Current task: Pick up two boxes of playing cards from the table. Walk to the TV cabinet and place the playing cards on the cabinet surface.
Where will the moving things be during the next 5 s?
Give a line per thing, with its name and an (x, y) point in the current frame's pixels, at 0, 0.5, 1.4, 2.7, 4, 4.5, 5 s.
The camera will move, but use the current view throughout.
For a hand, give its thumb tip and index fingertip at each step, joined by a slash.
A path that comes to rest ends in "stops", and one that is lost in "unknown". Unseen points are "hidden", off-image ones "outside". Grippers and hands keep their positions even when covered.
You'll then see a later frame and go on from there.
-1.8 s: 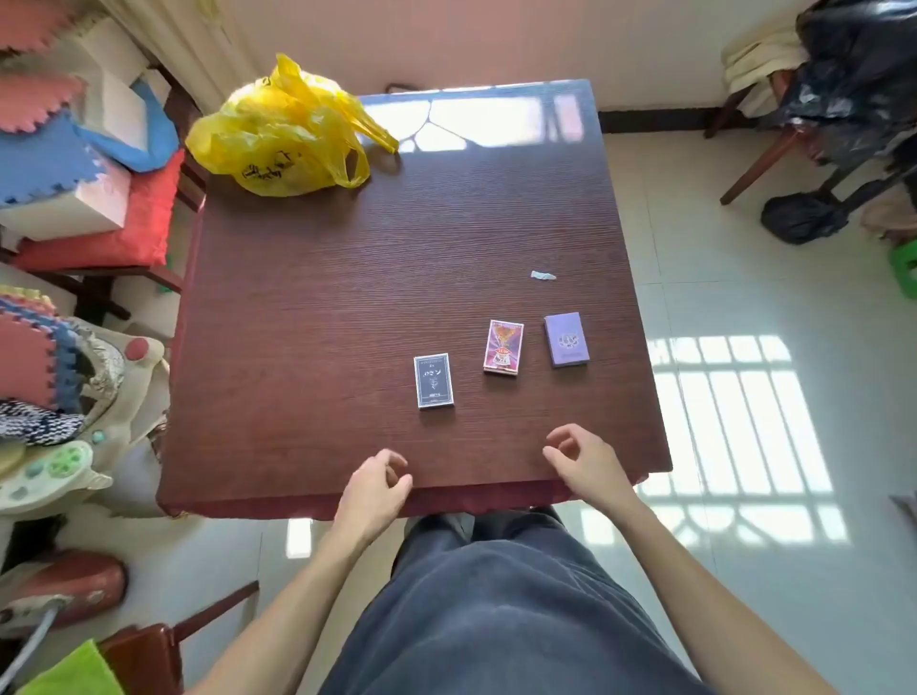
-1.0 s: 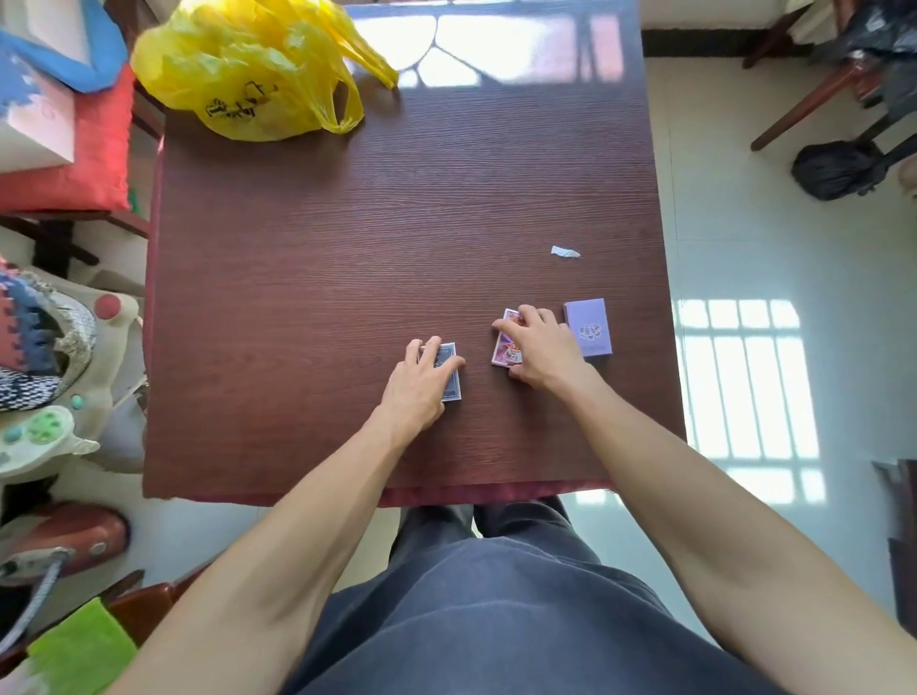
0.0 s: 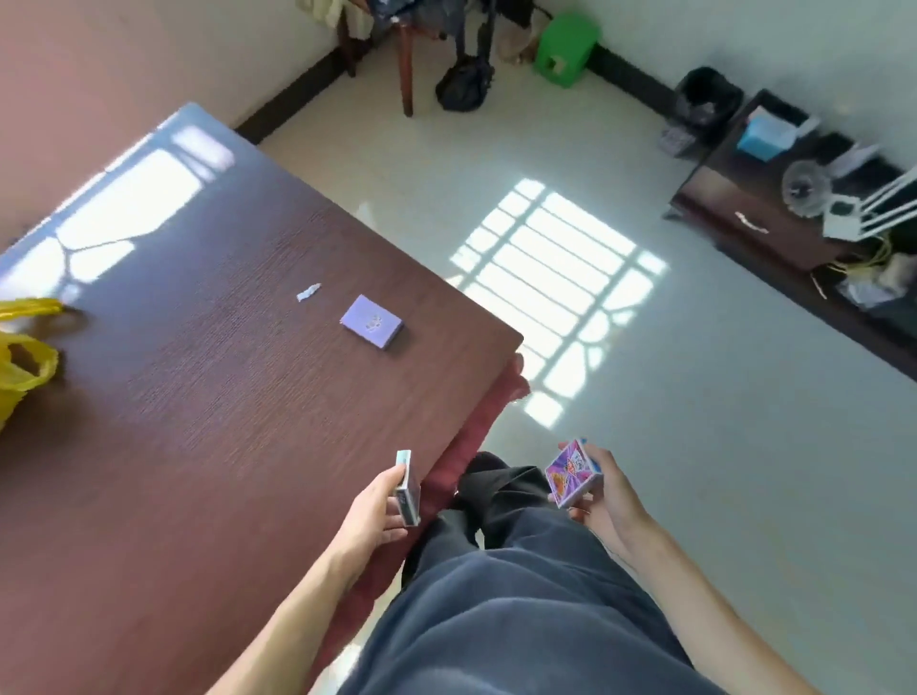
dark blue playing card box: (407, 487) (590, 454) (794, 327) (880, 121) (862, 113) (750, 181) (731, 164)
colorful pink playing card box: (572, 473) (705, 552) (911, 422) outside (908, 143) (795, 190) (757, 177)
left hand: (402, 473)/(416, 488) (608, 433)/(588, 459) (820, 309)/(777, 340) (896, 99)/(871, 132) (869, 83)/(857, 117) (759, 169)/(753, 179) (737, 161)/(729, 160)
right hand: (581, 452)/(556, 464) (732, 539)/(689, 536) outside/(888, 419) outside outside/(902, 144) (794, 190)/(796, 185) (760, 176)/(762, 178)

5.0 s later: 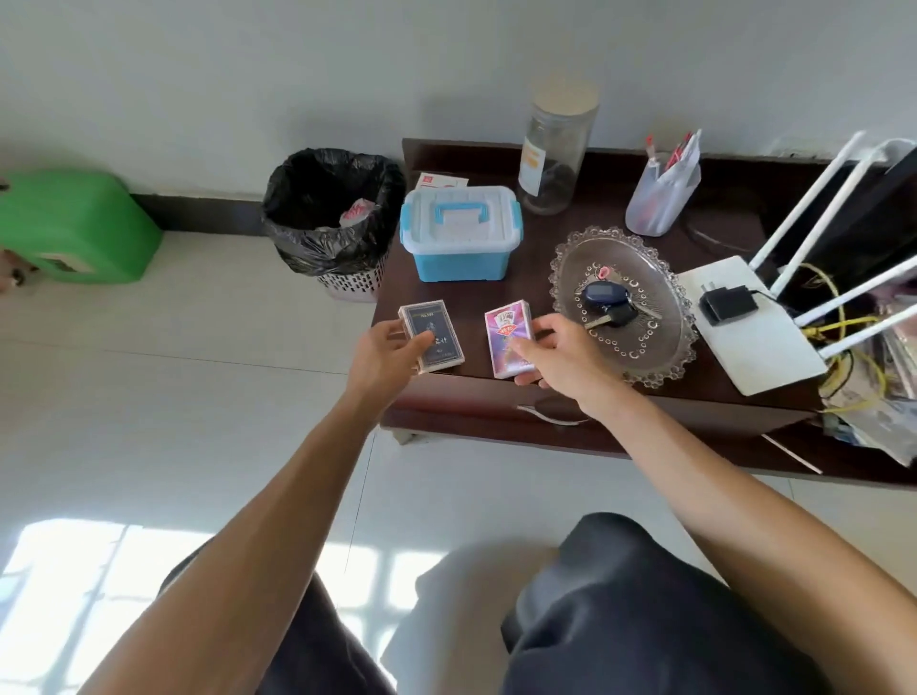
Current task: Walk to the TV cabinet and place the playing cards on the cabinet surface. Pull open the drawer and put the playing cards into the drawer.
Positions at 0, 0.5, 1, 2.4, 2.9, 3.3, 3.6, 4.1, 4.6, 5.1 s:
dark blue playing card box: (431, 335) (434, 332) (433, 331) (433, 331) (433, 331) (433, 331) (433, 331) (433, 329) (490, 427) (516, 454)
colorful pink playing card box: (510, 340) (493, 322) (491, 324) (491, 324) (491, 324) (491, 324) (491, 324) (484, 329) (608, 455) (686, 485)
dark wooden drawer with metal handle: (559, 411) (559, 411) (559, 411) (562, 492) (567, 544) stops
left hand: (429, 336)/(419, 330) (428, 328)/(420, 332) (390, 323)/(376, 311) (389, 338)/(379, 337) (389, 339)/(376, 338) (390, 339)/(376, 339) (440, 335)/(410, 290) (440, 364)/(419, 303) (508, 462)/(475, 413) (538, 484)/(496, 440)
right hand: (513, 341)/(521, 337) (505, 321)/(520, 325) (559, 418)/(558, 421) (563, 547)/(562, 522) (566, 628)/(567, 585) (607, 540)/(583, 541) (516, 389)/(505, 354) (490, 362)/(463, 309) (591, 490)/(595, 431) (668, 498)/(704, 467)

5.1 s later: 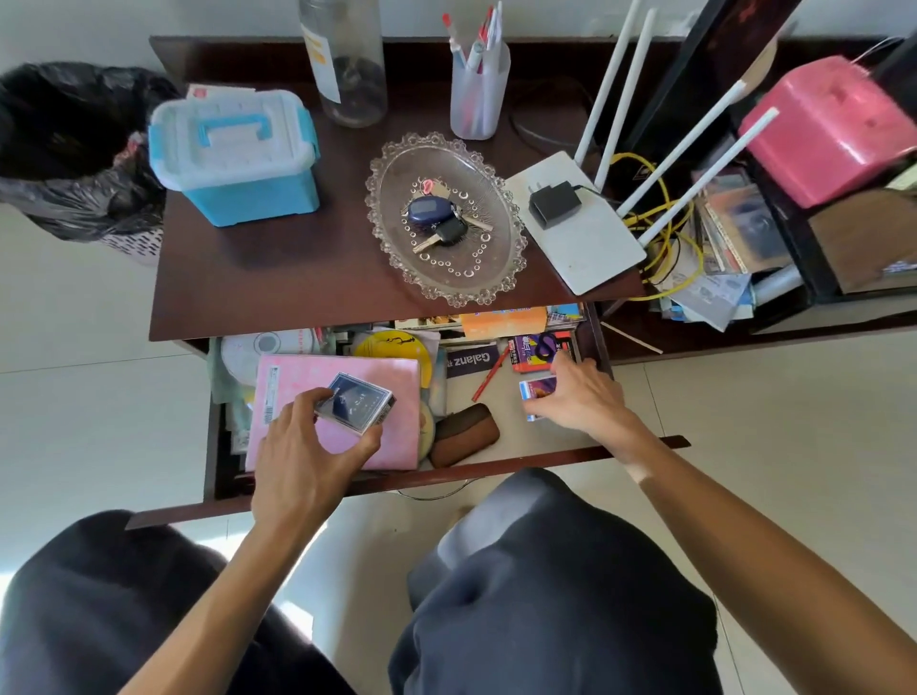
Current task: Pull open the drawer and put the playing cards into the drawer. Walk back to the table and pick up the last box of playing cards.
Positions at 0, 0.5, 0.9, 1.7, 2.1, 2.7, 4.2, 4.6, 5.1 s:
dark blue playing card box: (355, 404) (356, 403) (366, 403) (464, 406) (553, 432) (554, 438) (589, 399) (589, 399) hidden
colorful pink playing card box: (539, 393) (536, 383) (528, 376) (558, 383) (558, 383) (558, 383) (558, 383) (558, 383) hidden
left hand: (377, 430)/(330, 394) (377, 429)/(332, 396) (386, 442)/(344, 394) (429, 447)/(405, 375) (393, 432)/(390, 420) (392, 437)/(391, 426) (274, 464)/(286, 474) unknown
right hand: (524, 409)/(556, 371) (524, 398)/(556, 384) (512, 382)/(535, 374) (461, 441)/(439, 383) (534, 431)/(556, 400) (529, 433)/(561, 401) (572, 438)/(570, 432) unknown

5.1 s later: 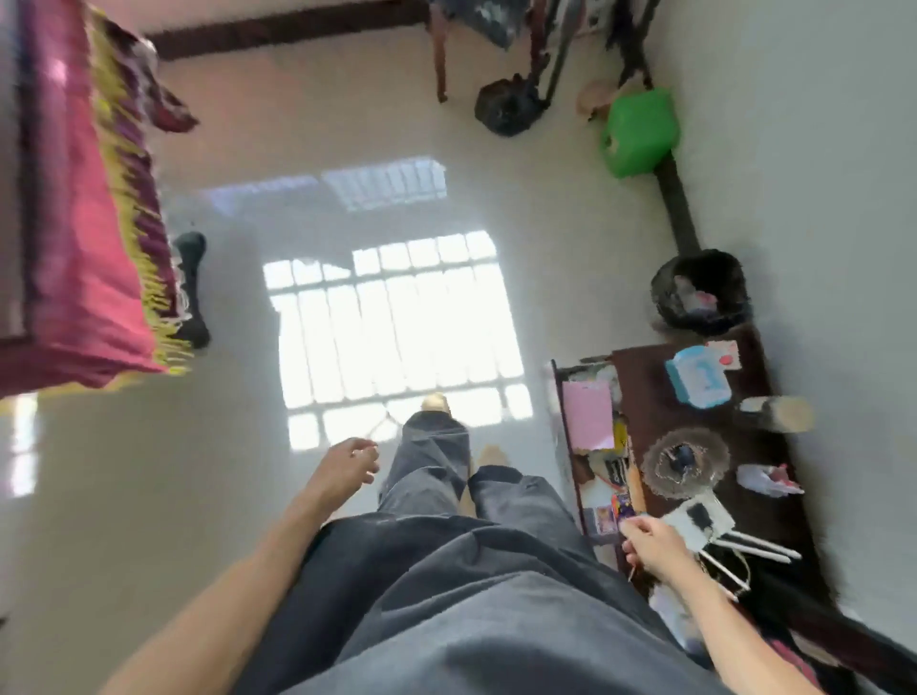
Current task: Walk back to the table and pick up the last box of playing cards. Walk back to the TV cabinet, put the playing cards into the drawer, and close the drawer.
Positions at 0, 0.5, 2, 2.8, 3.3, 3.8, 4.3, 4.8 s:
left hand: (372, 453)/(377, 455) outside outside outside outside outside outside outside
right hand: (624, 535)/(621, 544) (372, 459)/(375, 463) outside/(2, 375) outside outside outside outside outside

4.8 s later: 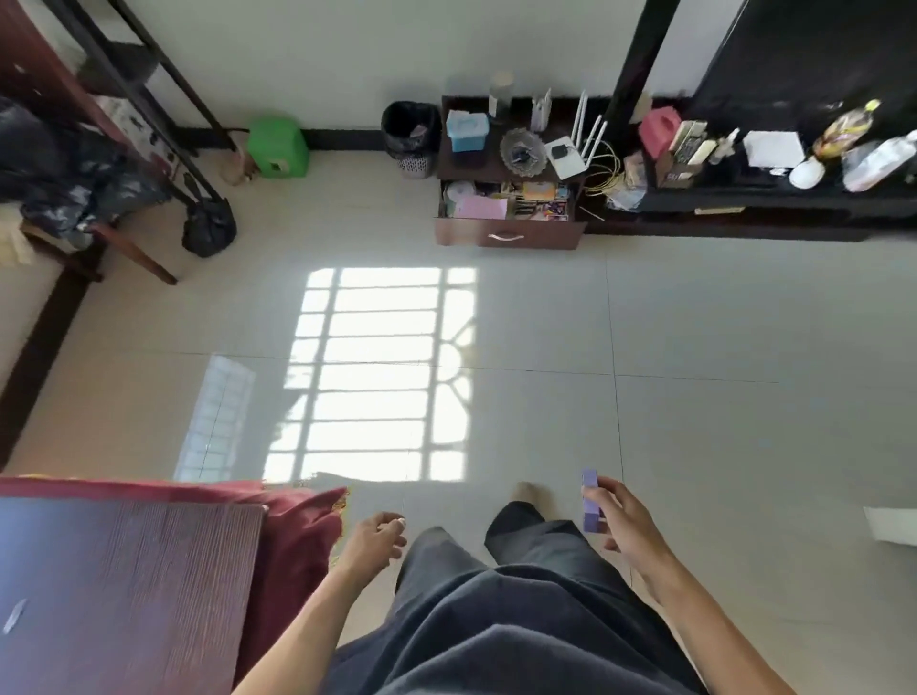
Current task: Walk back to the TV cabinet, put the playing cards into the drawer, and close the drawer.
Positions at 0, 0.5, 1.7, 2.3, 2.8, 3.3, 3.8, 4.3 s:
lavender playing card box: (592, 500) (625, 358) (614, 97) (587, 68) (564, 153) (544, 205) (544, 214) (543, 218)
left hand: (397, 527)/(402, 529) (417, 448)/(418, 462) (459, 191)/(461, 200) (488, 112)/(491, 115) (499, 188)/(499, 191) (501, 218)/(496, 224) stops
right hand: (583, 492)/(580, 489) (625, 351)/(615, 363) (617, 104)/(611, 123) (584, 84)/(587, 97) (560, 160)/(568, 172) (539, 213)/(549, 214) (539, 226)/(548, 221) (540, 230)/(547, 222)

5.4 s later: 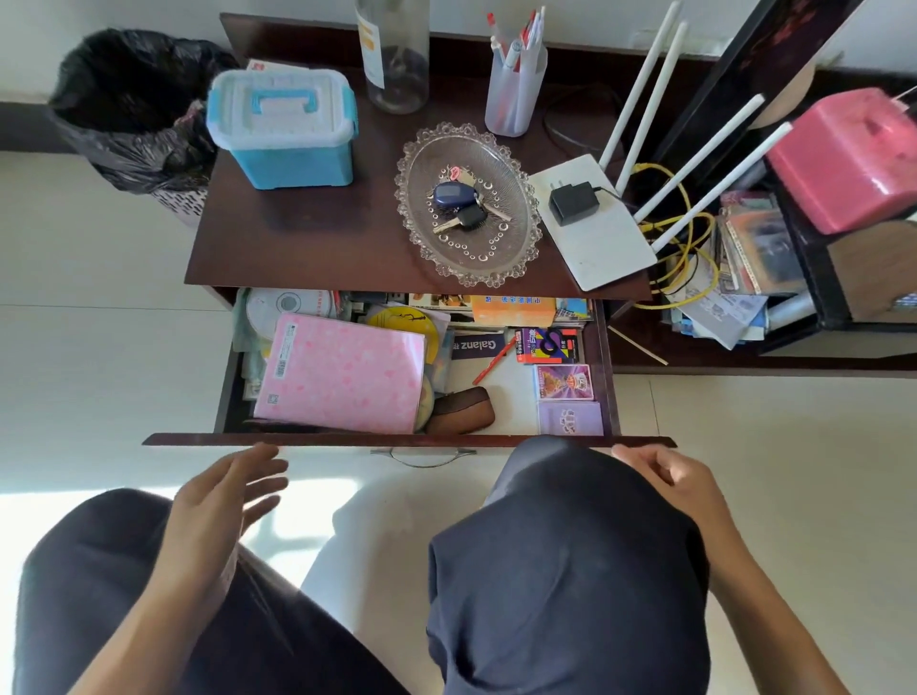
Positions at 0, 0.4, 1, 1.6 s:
dark wooden drawer with metal handle: (423, 441) (423, 441) (424, 412) (428, 339)
left hand: (263, 452)/(279, 452) (249, 433)/(264, 444) (248, 407)/(263, 410) (260, 319)/(269, 327)

